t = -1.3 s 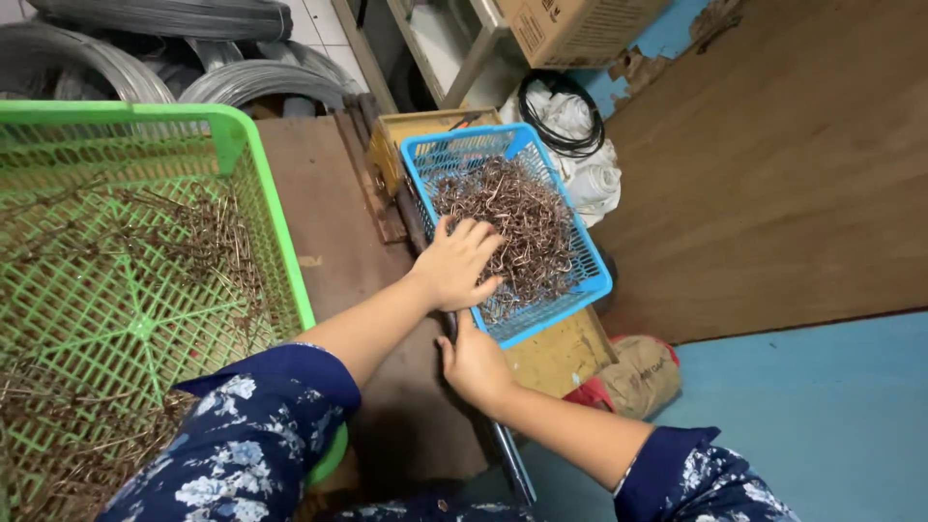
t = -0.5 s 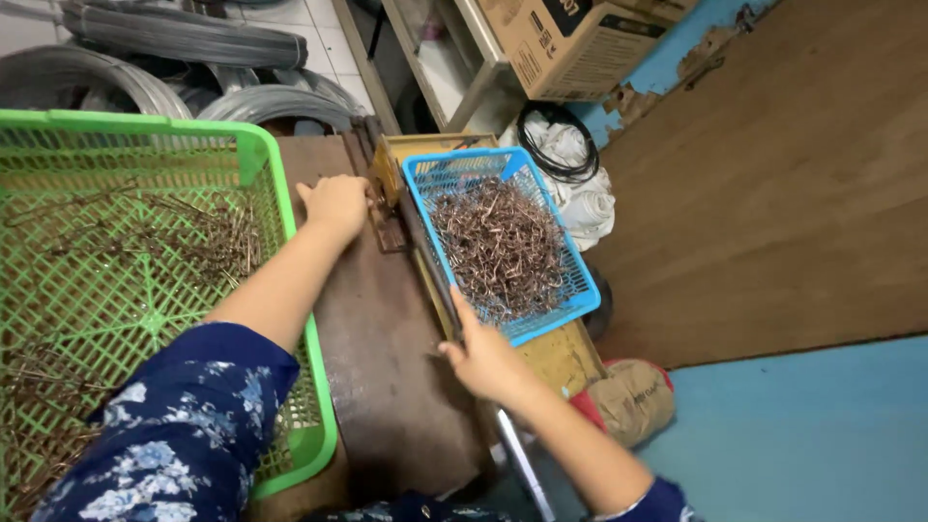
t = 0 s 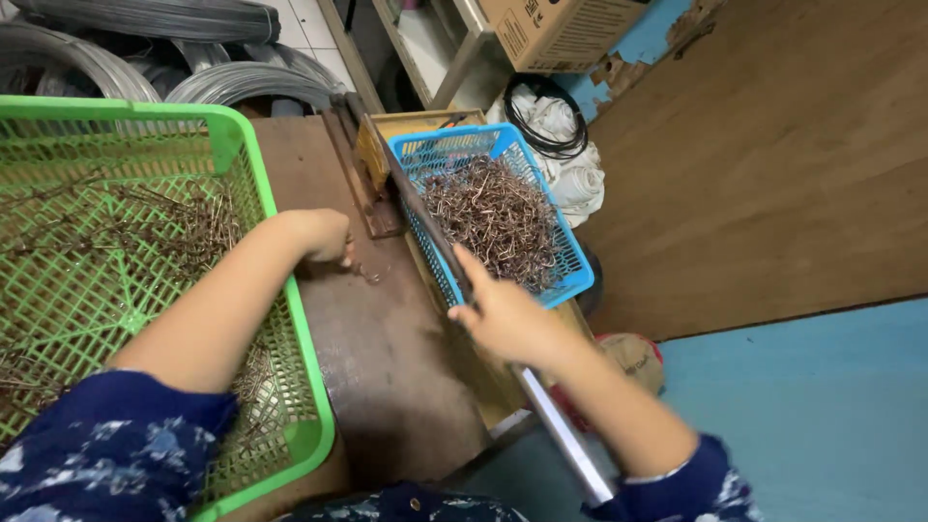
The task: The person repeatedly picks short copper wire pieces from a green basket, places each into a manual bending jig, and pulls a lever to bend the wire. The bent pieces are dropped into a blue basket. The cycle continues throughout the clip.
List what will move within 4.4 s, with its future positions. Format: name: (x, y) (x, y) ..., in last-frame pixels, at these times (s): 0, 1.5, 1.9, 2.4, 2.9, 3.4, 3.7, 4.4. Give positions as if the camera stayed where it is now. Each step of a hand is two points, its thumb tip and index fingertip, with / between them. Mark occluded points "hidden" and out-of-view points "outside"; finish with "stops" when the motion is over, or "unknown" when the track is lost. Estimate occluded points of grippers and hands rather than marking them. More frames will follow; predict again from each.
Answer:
long steel bending lever: (458, 273) (443, 297) (441, 288) (441, 294) stops
left hand: (353, 272)/(339, 259) (265, 306)/(173, 248) (256, 326)/(176, 246) (244, 426)/(222, 352) (219, 385)/(227, 361) (214, 307)/(215, 274) (217, 302)/(148, 240) (202, 384)/(199, 387)
right hand: (454, 315)/(457, 246) (439, 329)/(448, 279) (436, 325)/(447, 276) (436, 328)/(445, 277) (432, 333)/(437, 282) stops

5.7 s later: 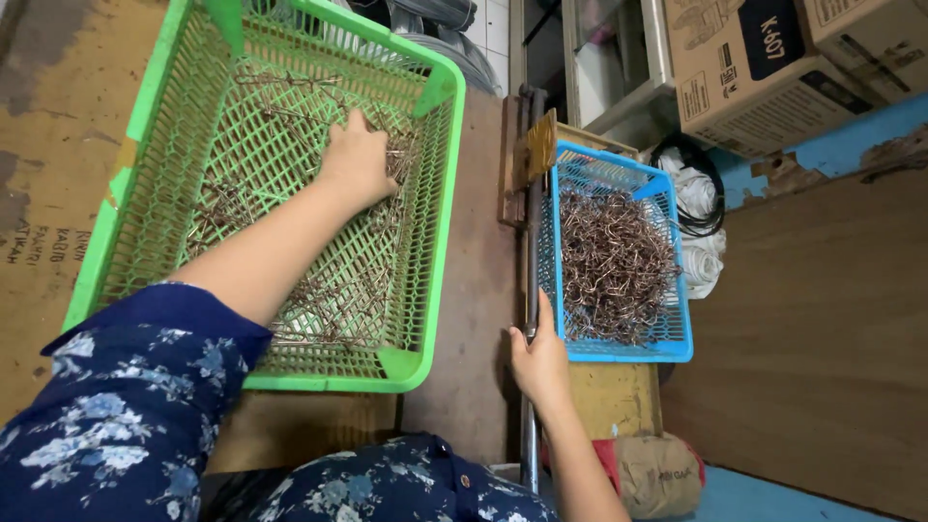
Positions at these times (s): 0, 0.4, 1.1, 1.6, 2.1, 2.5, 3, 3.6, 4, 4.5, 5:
long steel bending lever: (532, 300) (530, 299) (531, 297) (528, 299) (580, 279) (593, 276) (592, 273) (577, 285) (554, 289) (549, 288) (542, 294)
short copper wire piece: hidden hidden (397, 155) (409, 206) hidden hidden hidden (528, 173) (537, 171) (541, 176) (545, 185)
left hand: (393, 185)/(380, 148) (389, 171)/(372, 144) (394, 170)/(398, 152) (401, 187)/(406, 193) (469, 171)/(472, 175) (464, 169)/(462, 168) (481, 155)/(480, 156) (499, 168)/(497, 170) (509, 164)/(505, 162) (503, 169)/(502, 170) (499, 179)/(493, 156)
right hand: (510, 332)/(538, 290) (510, 333)/(537, 289) (511, 332)/(537, 290) (506, 329)/(539, 285) (558, 309)/(584, 258) (572, 307)/(598, 255) (572, 308)/(596, 257) (558, 328)/(580, 276) (537, 331)/(562, 280) (533, 330)/(557, 280) (528, 328)/(552, 287)

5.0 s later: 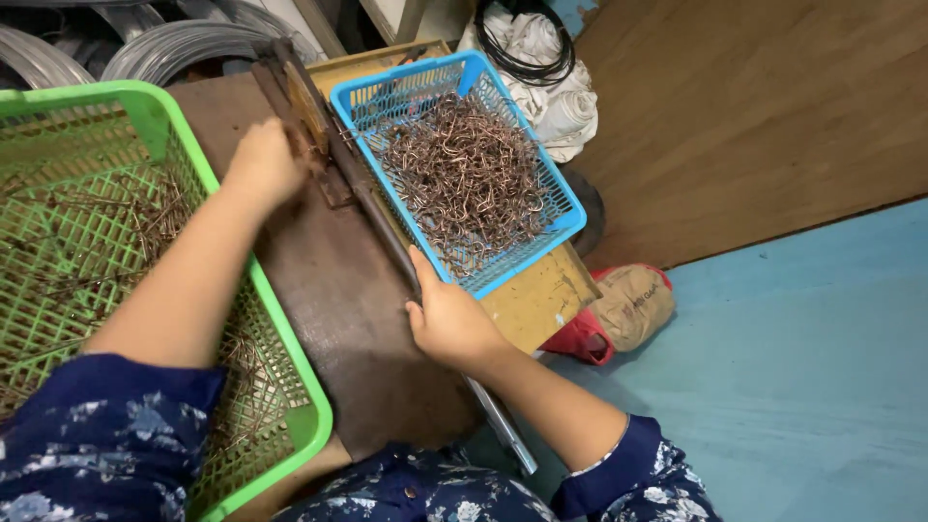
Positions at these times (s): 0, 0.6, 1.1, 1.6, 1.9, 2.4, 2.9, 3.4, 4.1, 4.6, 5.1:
long steel bending lever: (406, 265) (413, 272) (408, 272) (410, 272) (409, 273) (405, 267) (421, 217) (405, 269) (408, 271) (421, 239) (423, 237)
short copper wire piece: (322, 154) (322, 154) (322, 154) (322, 154) (322, 154) (317, 160) (339, 198) (287, 258) hidden hidden hidden
left hand: (307, 164)/(285, 143) (468, 227)/(455, 179) (464, 237)/(457, 190) (461, 234)/(458, 189) (462, 235)/(458, 187) (296, 155)/(291, 140) (320, 192)/(318, 195) (267, 236)/(260, 227) (282, 274)/(204, 196) (227, 410)/(135, 301) (185, 387)/(199, 356)
right hand: (411, 308)/(414, 250) (399, 316)/(416, 282) (405, 304)/(420, 288) (408, 296)/(424, 288) (406, 297)/(421, 286) (409, 307)/(420, 254) (425, 272)/(425, 190) (407, 314)/(413, 252) (404, 308)/(414, 250) (417, 274)/(425, 222) (423, 271)/(428, 221)

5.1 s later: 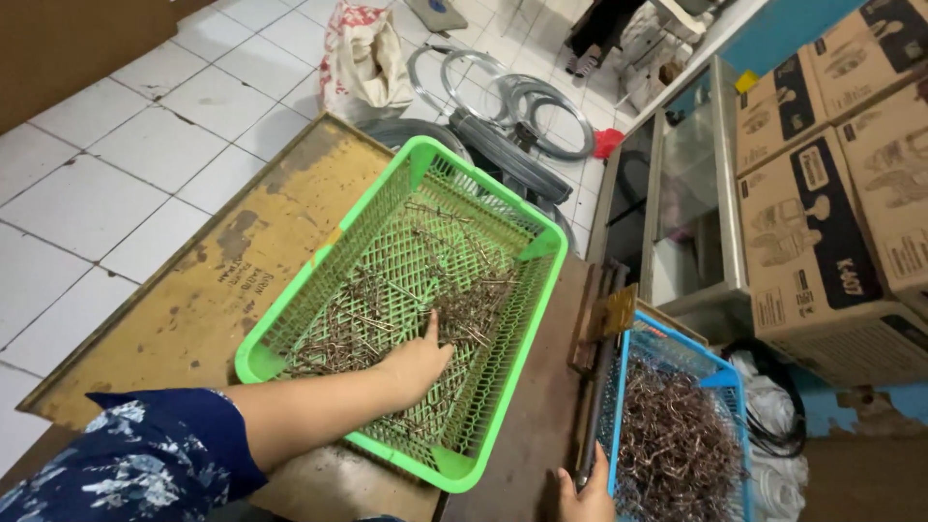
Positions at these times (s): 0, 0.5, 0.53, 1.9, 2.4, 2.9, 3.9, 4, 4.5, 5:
long steel bending lever: (587, 449) (586, 450) (587, 450) (585, 456) (586, 455) (644, 448) (628, 454) (618, 453) (602, 456) (595, 474)
short copper wire piece: hidden hidden hidden (446, 313) (520, 327) (567, 327) (599, 340) (597, 340) (612, 353) (612, 353)
left hand: (405, 373)/(428, 366) (413, 358)/(438, 343) (419, 356)/(440, 341) (427, 312)/(430, 294) (491, 332)/(489, 329) (552, 309)/(548, 317) (579, 336)/(583, 326) (578, 336)/(583, 329) (571, 325)/(598, 291) (671, 495)/(676, 443)
right hand: (562, 473)/(601, 443) (563, 472)/(598, 444) (563, 473)/(598, 444) (562, 477)/(595, 449) (561, 481)/(603, 444) (617, 478)/(649, 431) (602, 487)/(637, 447) (594, 488)/(626, 450) (579, 488)/(614, 451) (564, 489)/(594, 476)

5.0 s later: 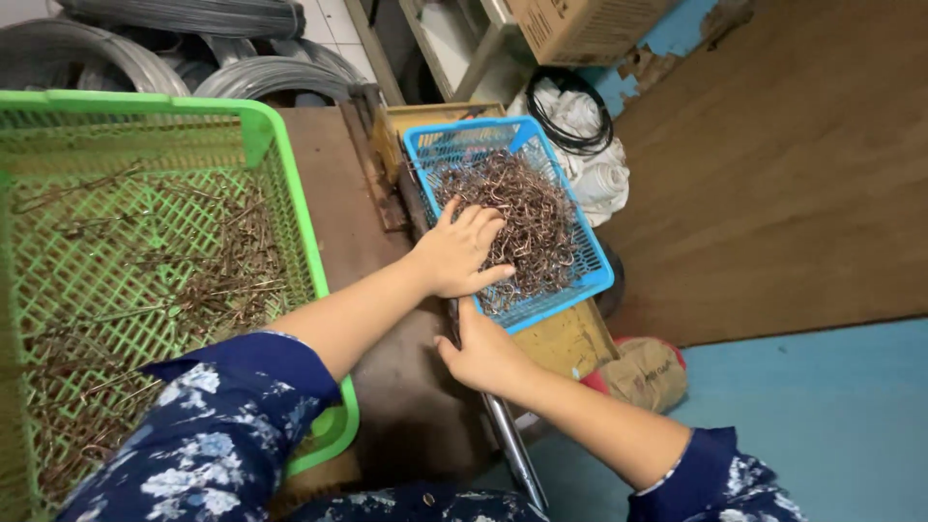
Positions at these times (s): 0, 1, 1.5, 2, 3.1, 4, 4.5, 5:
long steel bending lever: (454, 304) (450, 305) (451, 310) (446, 301) (480, 244) (441, 298) (451, 297) (453, 288)
short copper wire piece: (396, 190) (396, 190) (396, 190) (388, 194) (399, 228) hidden hidden hidden
left hand: (515, 273)/(501, 224) (501, 270)/(500, 229) (503, 278)/(504, 231) (371, 180)/(371, 171) (386, 224)/(386, 225) (329, 262)/(250, 184) (289, 330)/(224, 253) (204, 349)/(227, 280)
right hand: (435, 340)/(456, 304) (443, 327)/(458, 314) (440, 328)/(456, 314) (440, 343)/(456, 289) (476, 299)/(487, 223) (434, 340)/(452, 285) (445, 330)/(459, 279) (445, 319)/(458, 271)

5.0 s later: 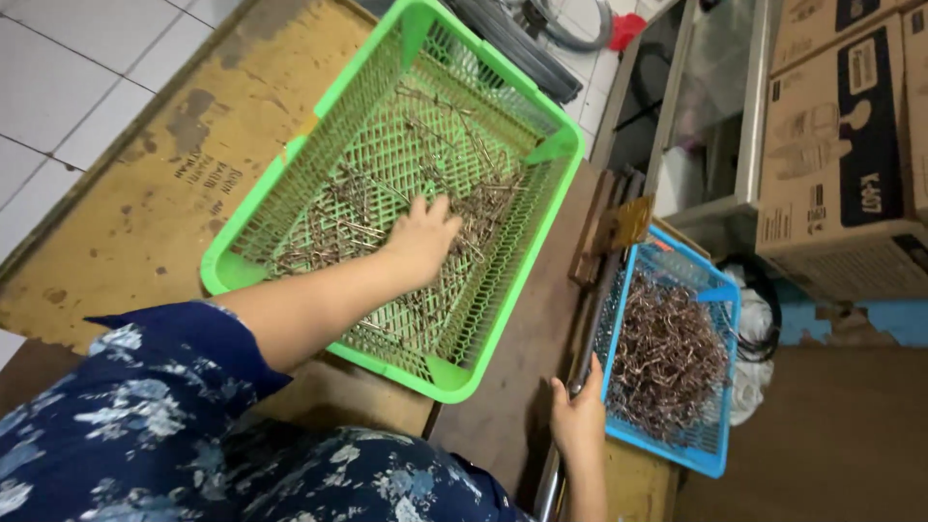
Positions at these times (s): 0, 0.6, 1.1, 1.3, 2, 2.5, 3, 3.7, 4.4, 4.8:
left hand: (408, 256)/(454, 226) (440, 217)/(441, 190) (434, 231)/(419, 195) (382, 322)/(376, 228) (372, 253)/(379, 238) (477, 250)/(481, 198) (389, 298)/(437, 257) (478, 239)/(499, 209) (437, 292)/(438, 297) (495, 217)/(521, 217)

